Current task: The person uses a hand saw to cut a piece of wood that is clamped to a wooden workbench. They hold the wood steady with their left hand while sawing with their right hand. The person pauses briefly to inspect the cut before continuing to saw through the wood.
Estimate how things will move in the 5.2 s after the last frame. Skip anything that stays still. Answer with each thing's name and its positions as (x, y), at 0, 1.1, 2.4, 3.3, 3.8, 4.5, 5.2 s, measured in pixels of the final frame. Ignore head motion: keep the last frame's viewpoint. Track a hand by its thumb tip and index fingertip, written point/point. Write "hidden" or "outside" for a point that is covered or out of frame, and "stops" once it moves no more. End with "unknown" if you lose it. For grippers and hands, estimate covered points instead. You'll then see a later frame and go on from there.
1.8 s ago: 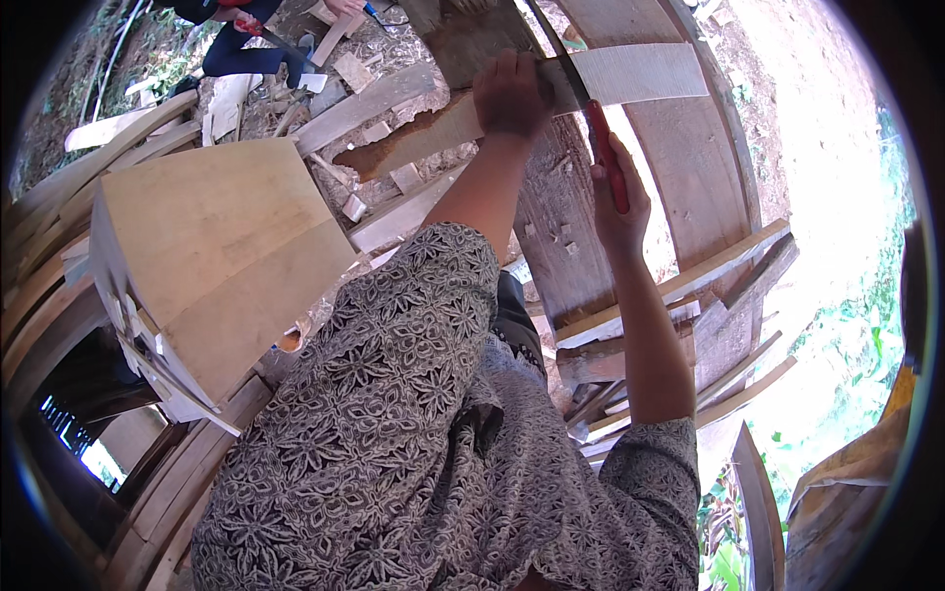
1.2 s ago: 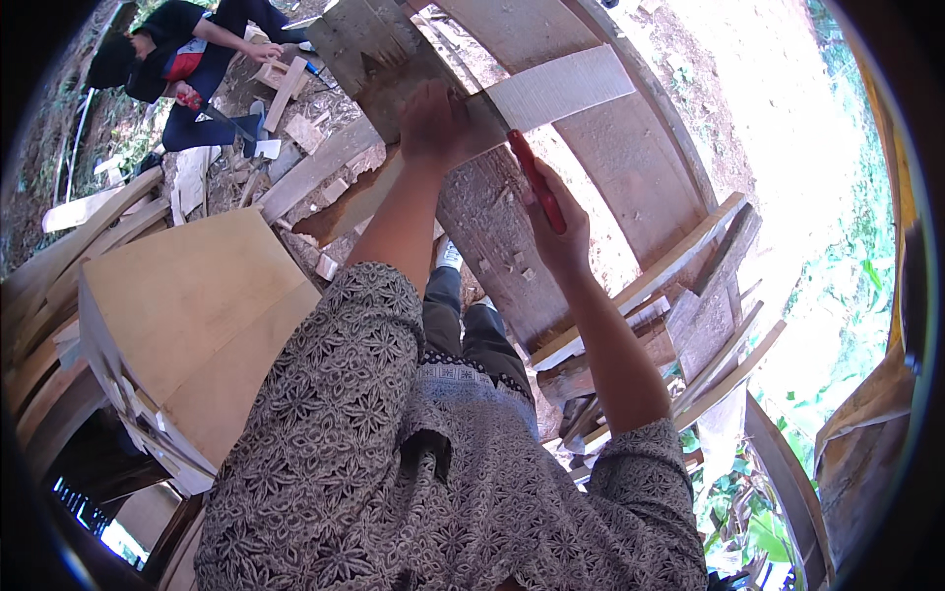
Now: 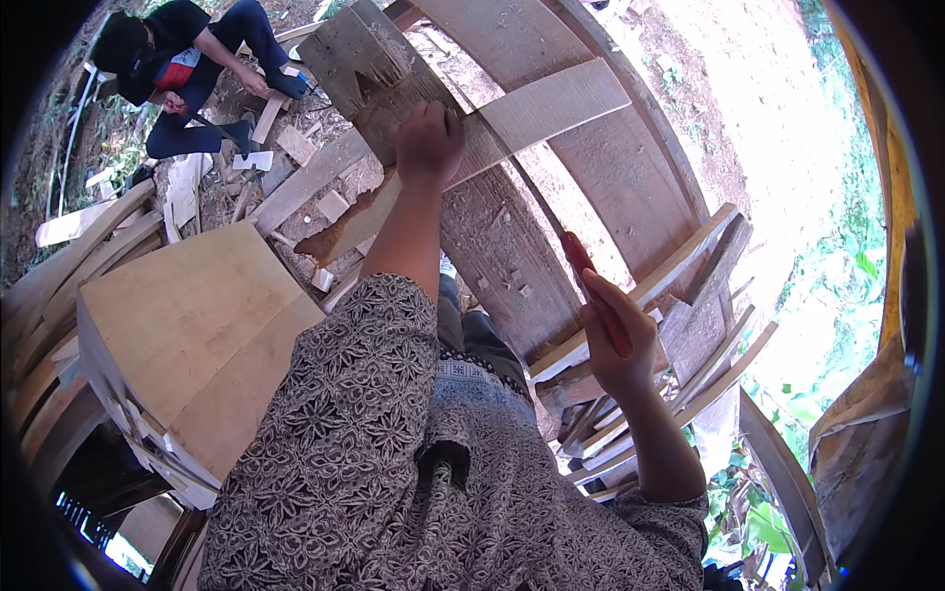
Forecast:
red-handled hand saw: (558, 226) (469, 104) (481, 121) (507, 111) (485, 87) (585, 166) (609, 228)
wood plank with bark edge: (450, 149) (454, 157) (471, 174) (480, 165) (481, 171) (483, 160) (485, 159)
left hand: (450, 114)/(443, 119) (456, 120)/(447, 122) (478, 144)/(456, 144) (496, 141)/(478, 134) (502, 149)/(481, 130) (495, 136)/(481, 132) (494, 134)/(481, 134)
right hand: (590, 303)/(588, 268) (489, 155)/(494, 124) (500, 152)/(508, 125) (530, 152)/(530, 120) (496, 97)/(494, 82) (619, 221)/(622, 184) (643, 300)/(643, 254)

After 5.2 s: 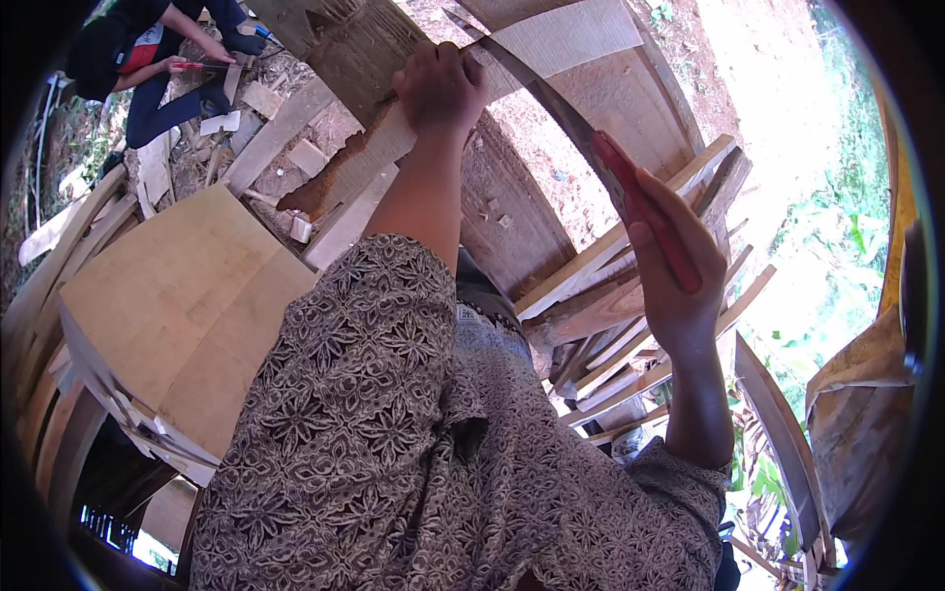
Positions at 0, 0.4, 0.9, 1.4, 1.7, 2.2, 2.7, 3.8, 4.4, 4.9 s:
red-handled hand saw: (595, 143) (614, 135) (473, 28) outside (519, 34) (574, 117) (545, 92) (542, 65) (536, 104) (539, 140)
wood plank with bark edge: (455, 84) (452, 94) (453, 99) (456, 87) (450, 90) (453, 80) (458, 89) (447, 80) (435, 82) (442, 78)
left hand: (463, 57)/(450, 59) (474, 57)/(457, 61) (477, 61)/(461, 65) (470, 61)/(452, 57) (462, 61)/(447, 61) (465, 56)/(449, 59) (464, 56)/(447, 55) (449, 55)/(428, 53) (451, 84)/(416, 53) (444, 87)/(437, 63)
right hand: (638, 227)/(637, 173) (679, 224)/(662, 160) (503, 55)/(500, 28) outside (561, 67)/(556, 32) (620, 194)/(622, 143) (597, 150)/(593, 106) (584, 127)/(577, 88) (568, 174)/(580, 138) (561, 222)/(579, 183)

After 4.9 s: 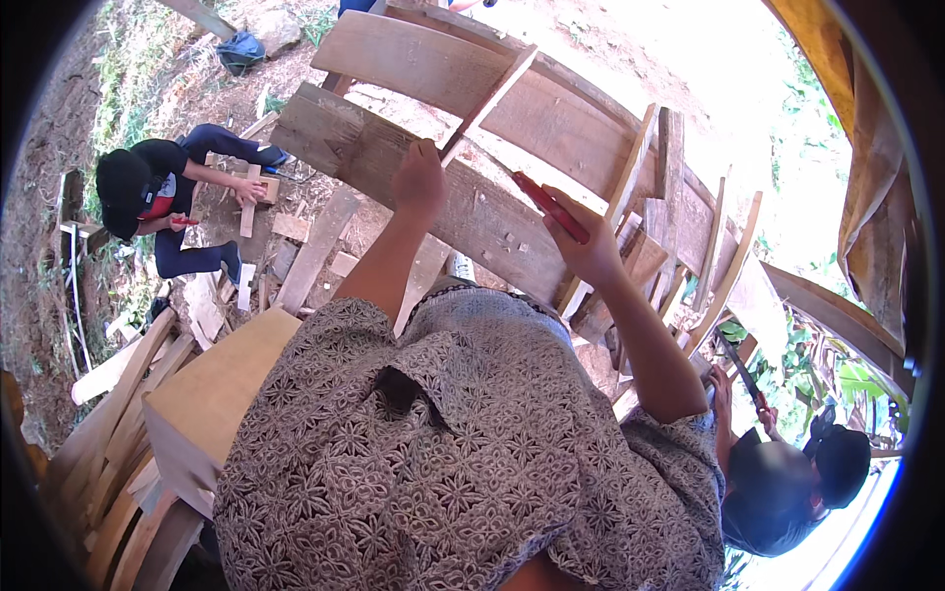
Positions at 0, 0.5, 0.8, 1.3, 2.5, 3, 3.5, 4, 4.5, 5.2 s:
red-handled hand saw: (514, 174) (534, 182) (541, 175) (533, 189) (522, 184) (586, 197) (564, 209) (516, 183) (542, 192) (483, 149)
wood plank with bark edge: (437, 163) (461, 179) (467, 175) (454, 179) (458, 182) (467, 189) (467, 188) (459, 184) (451, 182) (459, 180)
left hand: (441, 169)/(430, 153) (486, 199)/(461, 172) (491, 181)/(456, 154) (479, 181)/(443, 159) (487, 181)/(448, 161) (490, 178)/(469, 169) (486, 175)/(465, 170) (484, 175)/(448, 158) (458, 152)/(439, 160) (457, 158)/(435, 165)
right hand: (551, 220)/(551, 191) (575, 222)/(574, 190) (581, 223)/(580, 187) (574, 229)/(572, 199) (558, 225)/(557, 197) (621, 258)/(620, 225) (605, 259)/(600, 225) (555, 220)/(548, 190) (574, 229)/(570, 202) (514, 181)/(504, 155)

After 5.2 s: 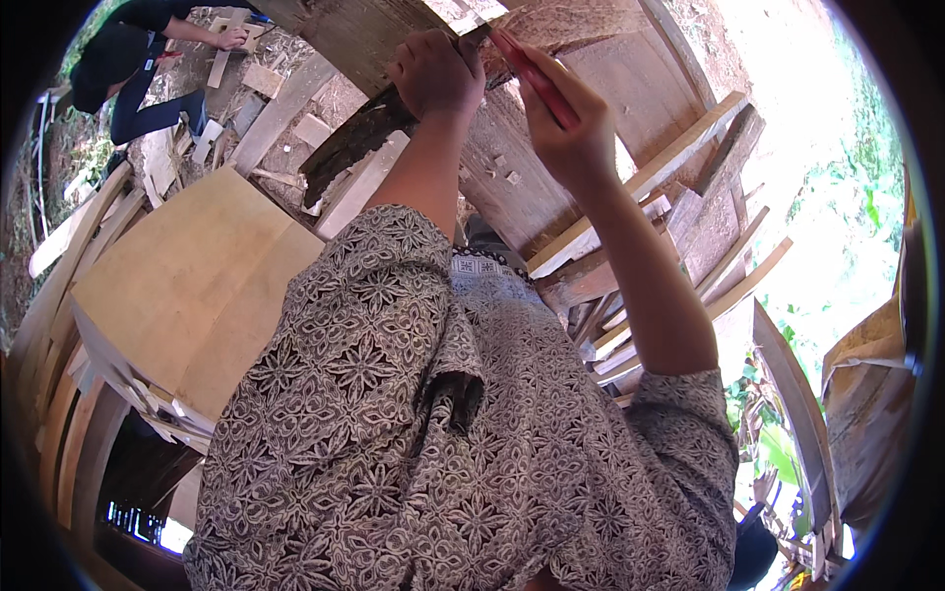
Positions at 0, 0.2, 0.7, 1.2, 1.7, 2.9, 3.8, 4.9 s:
red-handled hand saw: (498, 38) (468, 21) (601, 167) (492, 43) (577, 139) (488, 6) outside (544, 97)
wood plank with bark edge: (455, 69) (443, 66) (448, 71) (449, 68) (447, 72) (476, 72) (451, 76) (456, 75)
left hand: (462, 42)/(429, 43) (459, 39)/(431, 42) (448, 35)/(425, 39) (452, 36)/(432, 39) (448, 36)/(427, 42) (485, 44)/(462, 47) (455, 42)/(438, 45) (462, 45)/(443, 48)
right hand: (528, 98)/(526, 58) (491, 67)/(495, 28) (636, 252)/(638, 203) (525, 100)/(527, 64) (613, 204)/(610, 152) (524, 52)/(516, 23) (542, 30)/outside (591, 151)/(581, 113)

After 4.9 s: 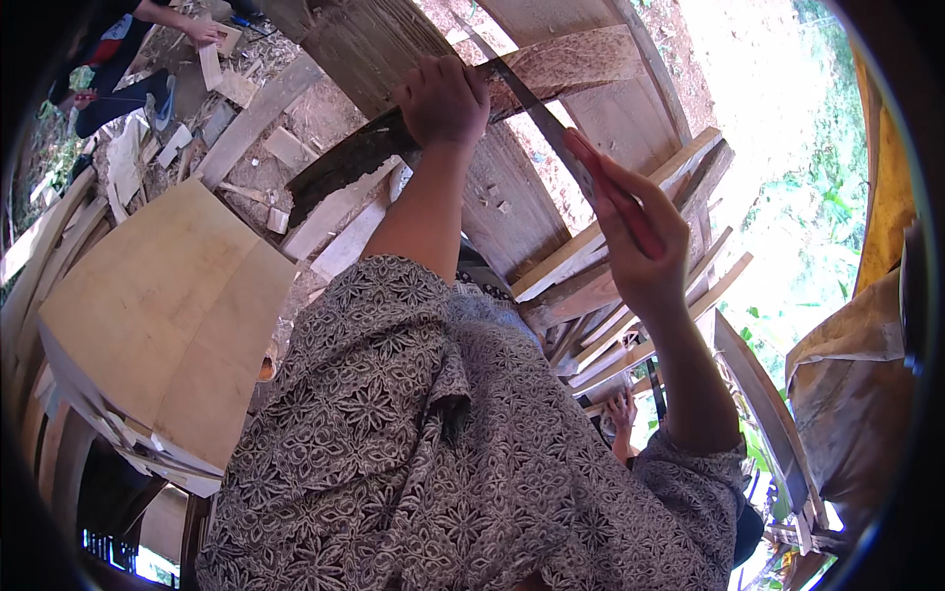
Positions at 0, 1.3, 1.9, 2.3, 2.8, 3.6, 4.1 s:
red-handled hand saw: (565, 142) (472, 11) (576, 125) (613, 211) (484, 30) (558, 63) (575, 137)
right hand: (603, 196)/(598, 161) (487, 20)/(485, 2) (604, 186)/(609, 149) (634, 282)/(640, 238) (504, 60)/(499, 32) (598, 116)/(594, 85) (605, 207)/(611, 169)

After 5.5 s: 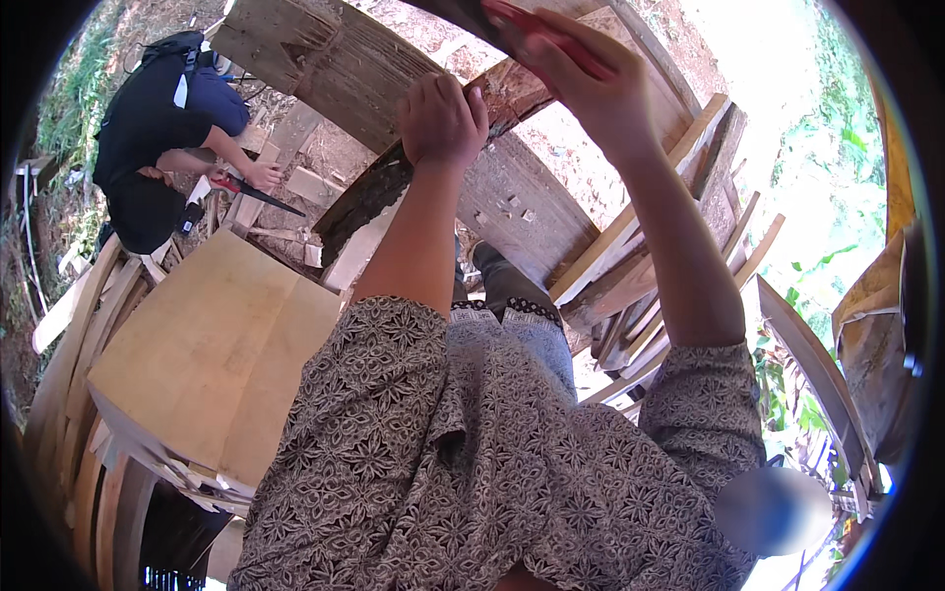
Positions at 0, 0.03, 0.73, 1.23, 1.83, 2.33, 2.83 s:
red-handled hand saw: (493, 19) (508, 31) (574, 161) (613, 225) (576, 146) (577, 155) (493, 70)
wood plank with bark edge: (458, 121) (456, 120) (444, 113) (440, 110) (431, 92) (452, 114) (454, 111)
left hand: (476, 90)/(454, 90) (472, 89)/(451, 91) (459, 84)/(431, 82) (451, 81)/(426, 79) (435, 69)/(411, 69) (464, 89)/(441, 85) (471, 85)/(443, 79)
right hand: (525, 42)/(523, 16) (554, 63)/(550, 32) (606, 226)/(613, 187) (636, 287)/(648, 252) (611, 213)/(614, 171) (627, 227)/(626, 172) (522, 115)/(527, 78)

